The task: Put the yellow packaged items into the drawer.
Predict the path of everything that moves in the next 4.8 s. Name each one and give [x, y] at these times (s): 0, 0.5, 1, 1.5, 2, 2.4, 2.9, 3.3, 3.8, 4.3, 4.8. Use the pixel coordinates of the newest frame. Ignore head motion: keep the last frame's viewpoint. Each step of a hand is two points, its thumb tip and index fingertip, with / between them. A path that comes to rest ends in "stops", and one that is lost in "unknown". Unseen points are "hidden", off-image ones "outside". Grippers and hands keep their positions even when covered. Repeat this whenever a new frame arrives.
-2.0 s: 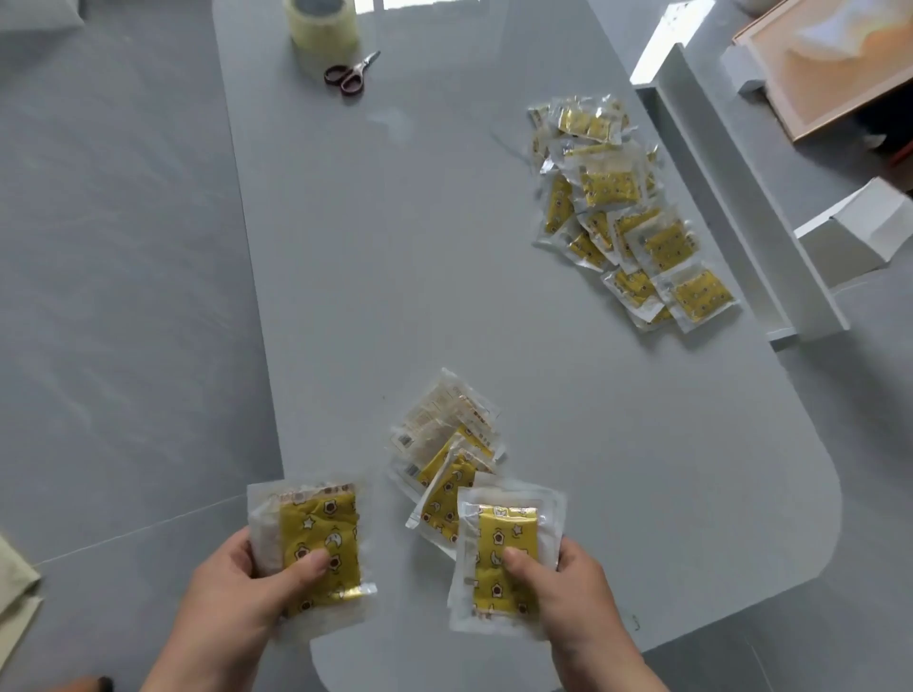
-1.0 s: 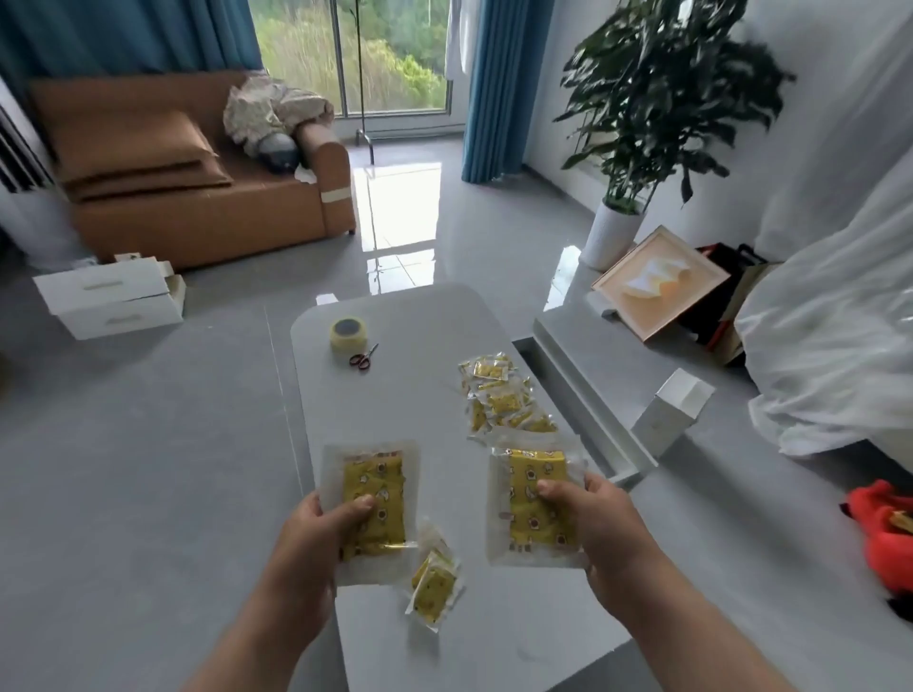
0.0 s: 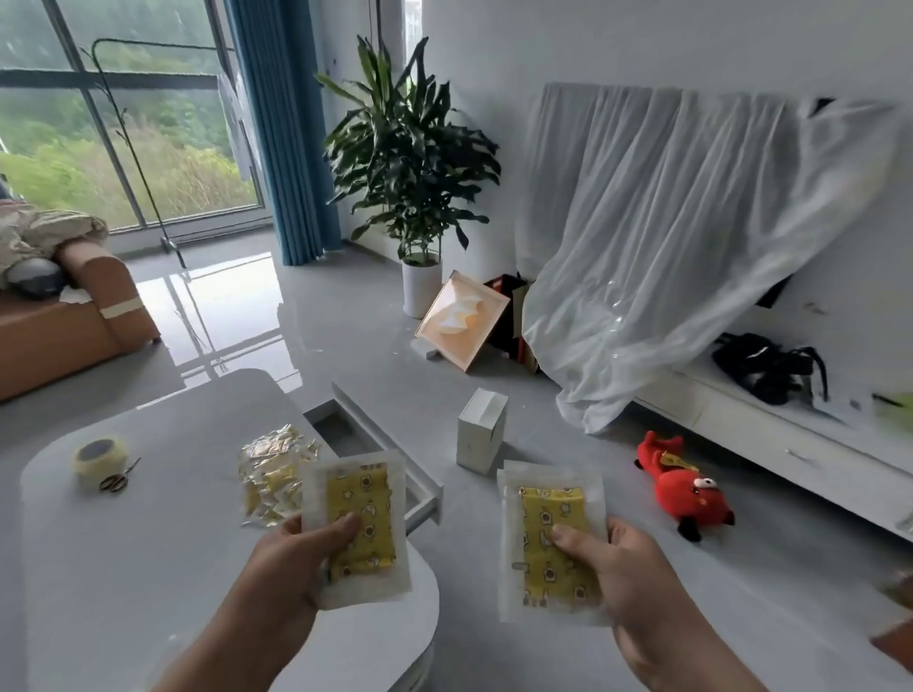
stack of yellow packets: [358, 526] [476, 378] [522, 323] [540, 291] [493, 268] [464, 250] [450, 242] [438, 260] [370, 305] [347, 369] [337, 432]
stack of yellow packets: [553, 544] [582, 376] [603, 311] [600, 277] [543, 252] [497, 235] [460, 224] [430, 242] [359, 279] [316, 352] [321, 424]
left hand: [360, 531]/[368, 512] [482, 377]/[478, 375] [530, 320]/[518, 325] [548, 285]/[534, 294] [498, 261]/[487, 271] [468, 243]/[459, 253] [453, 236]/[444, 244] [440, 253]/[428, 264] [372, 298]/[359, 310] [349, 356]/[339, 379] [344, 419]/[329, 444]
right hand: [552, 536]/[542, 524] [580, 372]/[573, 368] [603, 308]/[597, 305] [599, 274]/[593, 275] [542, 249]/[538, 250] [494, 231]/[491, 234] [460, 222]/[455, 225] [430, 242]/[427, 244] [360, 278]/[356, 282] [317, 352]/[313, 355] [321, 422]/[319, 426]

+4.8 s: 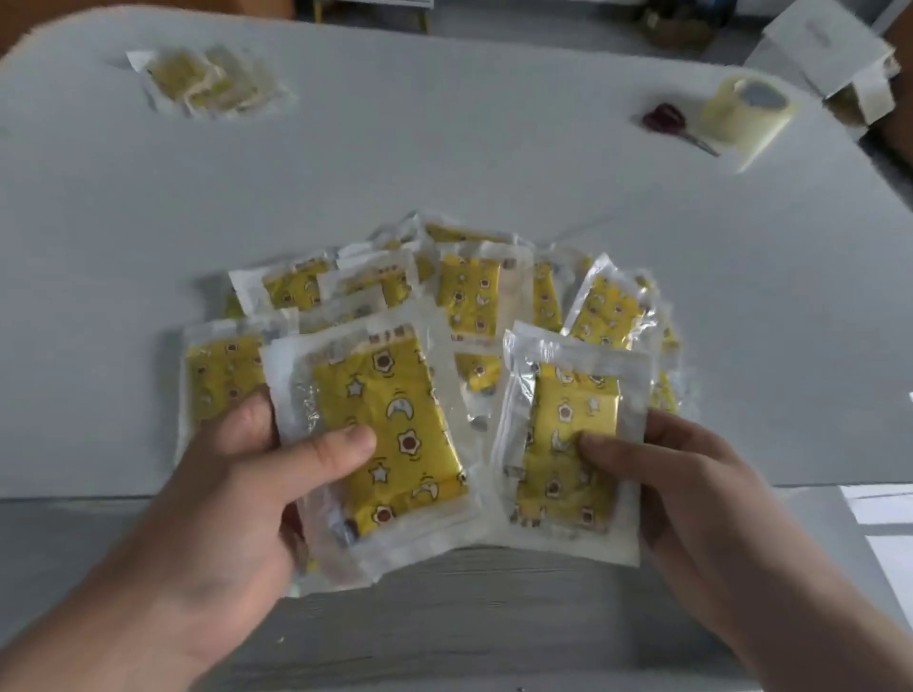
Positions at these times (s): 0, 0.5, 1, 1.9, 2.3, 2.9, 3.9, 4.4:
stack of yellow packets: [385, 435] [387, 532] [387, 574] [418, 538] stops
stack of yellow packets: [569, 447] [539, 524] [522, 570] [501, 530] [501, 539] [498, 535] stops

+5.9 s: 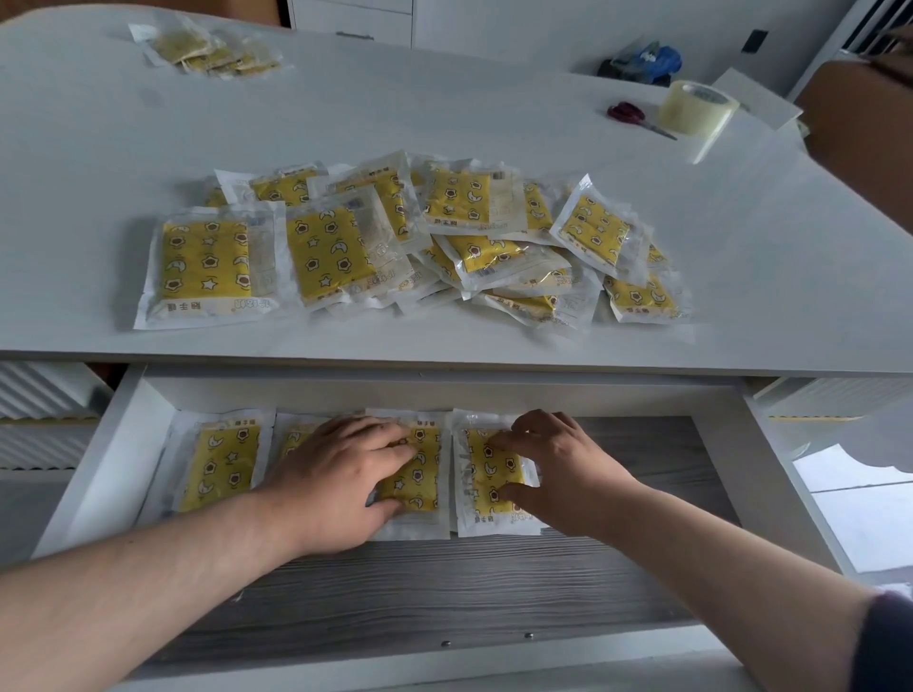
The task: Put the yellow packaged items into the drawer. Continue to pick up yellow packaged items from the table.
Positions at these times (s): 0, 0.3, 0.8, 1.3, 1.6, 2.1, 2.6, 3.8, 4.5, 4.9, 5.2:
stack of yellow packets: [494, 472] [497, 472] [495, 451] [495, 451] [495, 451] [495, 451] [495, 451] [495, 451] hidden hidden hidden
left hand: [401, 519]/[410, 451] [421, 483]/[435, 412] [420, 496]/[441, 425] [430, 445]/[437, 414] [395, 203]/[418, 143] unknown
right hand: [491, 485]/[483, 431] [497, 467]/[489, 415] [524, 457]/[507, 449] [516, 419]/[498, 385] [617, 236]/[576, 203] unknown

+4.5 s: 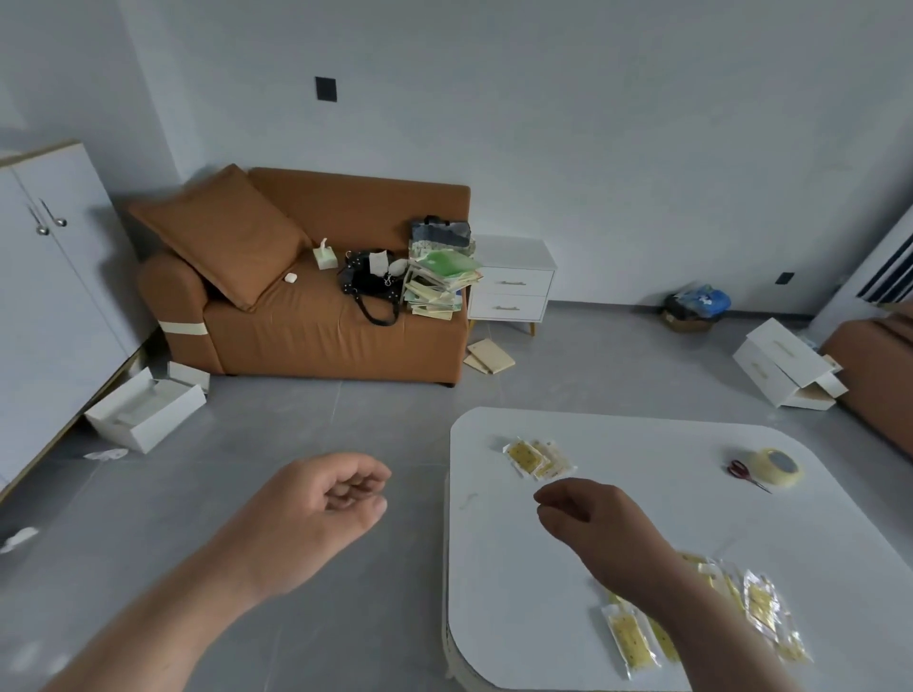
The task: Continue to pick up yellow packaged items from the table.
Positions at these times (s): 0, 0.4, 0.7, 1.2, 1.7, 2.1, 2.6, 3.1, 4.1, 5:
bunch of yellow packets: [526, 457] [526, 457] [526, 457] [526, 457] [526, 457] [526, 457] [526, 457] [526, 457] [528, 444] [537, 424]
left hand: [385, 506]/[403, 469] [371, 358]/[377, 349] [394, 320]/[405, 305] [408, 269]/[418, 260] [478, 281]/[488, 274] [533, 294]/[542, 289] [552, 328]/[560, 329] [540, 400]/[546, 401] [523, 441]/[523, 439] [535, 424]/[535, 421]
right hand: [543, 510]/[530, 496] [488, 389]/[480, 386] [494, 360]/[488, 356] [478, 328]/[479, 328] [513, 347]/[513, 341] [571, 337]/[578, 342] [572, 376]/[577, 385] [547, 432]/[550, 436] [534, 461]/[536, 461] [538, 466]/[543, 472]

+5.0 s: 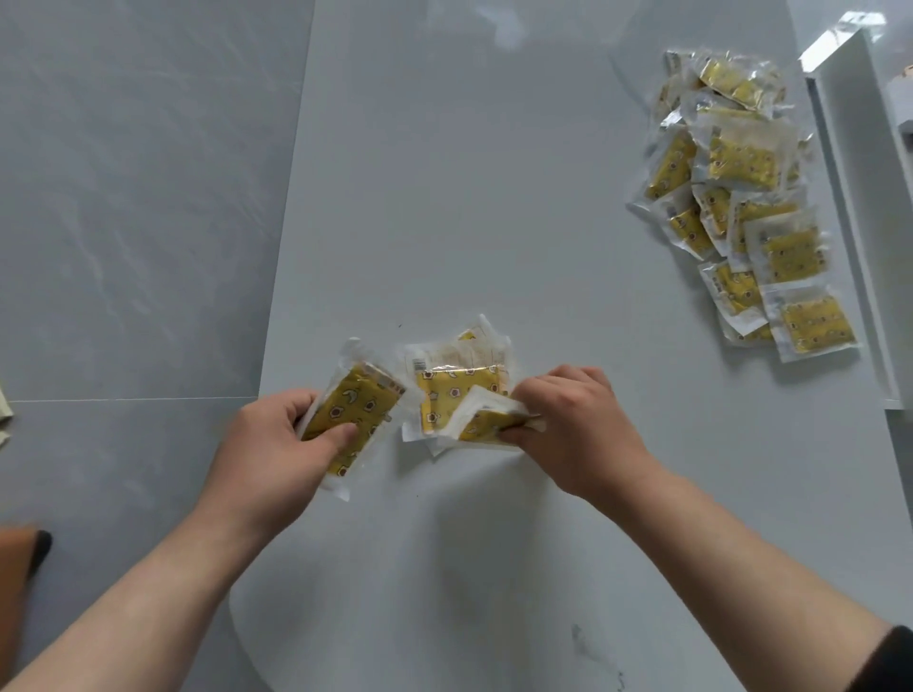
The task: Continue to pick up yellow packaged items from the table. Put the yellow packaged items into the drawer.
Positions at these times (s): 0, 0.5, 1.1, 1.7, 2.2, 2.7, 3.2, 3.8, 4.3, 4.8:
bunch of yellow packets: [351, 414] [479, 396] [359, 433] [321, 435] [321, 441] [263, 492] hidden hidden hidden hidden
bunch of yellow packets: [489, 421] [599, 385] [504, 388] [458, 399] [463, 444] [410, 468] hidden hidden hidden hidden
left hand: [353, 423]/[352, 428] [465, 404]/[450, 381] [366, 452]/[335, 421] [323, 446]/[280, 424] [313, 455]/[283, 432] [274, 510]/[266, 477] unknown
right hand: [504, 437]/[526, 425] [603, 395]/[605, 385] [506, 389]/[501, 362] [457, 397]/[440, 340] [458, 440]/[465, 442] [400, 453]/[406, 440] unknown

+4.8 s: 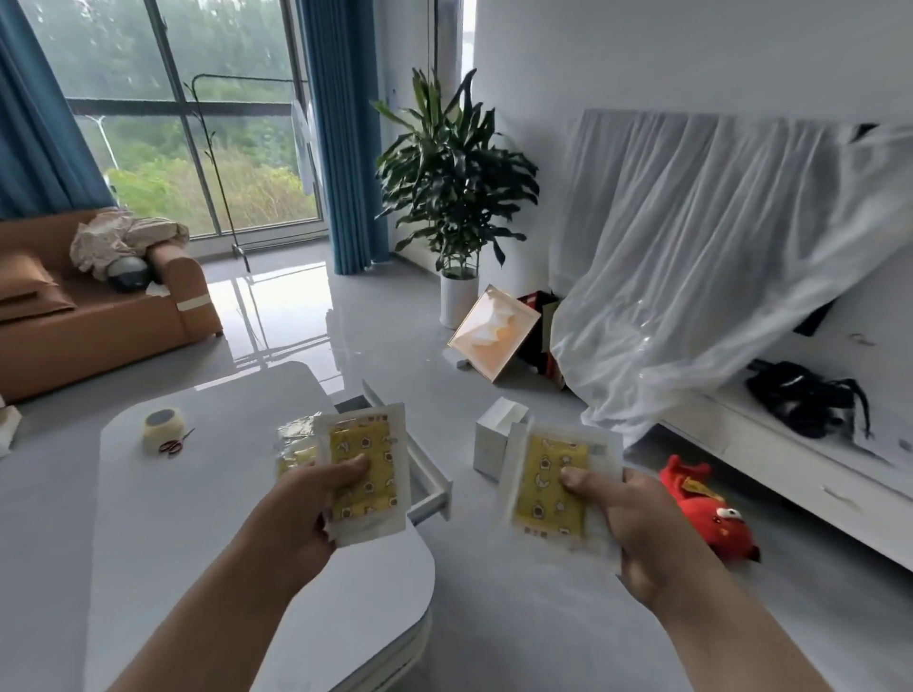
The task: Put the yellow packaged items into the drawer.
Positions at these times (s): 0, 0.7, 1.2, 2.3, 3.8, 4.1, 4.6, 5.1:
bunch of yellow packets: [362, 471] [467, 335] [508, 300] [409, 257] [354, 321] [356, 373] [353, 414] [357, 419]
bunch of yellow packets: [555, 491] [586, 338] [591, 292] [451, 253] [350, 320] [353, 361] [349, 397] [349, 401]
left hand: [369, 470]/[381, 452] [472, 328]/[471, 328] [514, 294]/[509, 296] [421, 245]/[409, 266] [361, 305]/[343, 336] [356, 367]/[346, 378] [351, 412]/[346, 414] [358, 412]/[345, 421]
right hand: [560, 479]/[547, 469] [589, 329]/[580, 326] [593, 285]/[584, 285] [451, 247]/[446, 253] [348, 317]/[346, 321] [351, 359]/[349, 363] [349, 394]/[344, 403] [350, 397]/[343, 407]

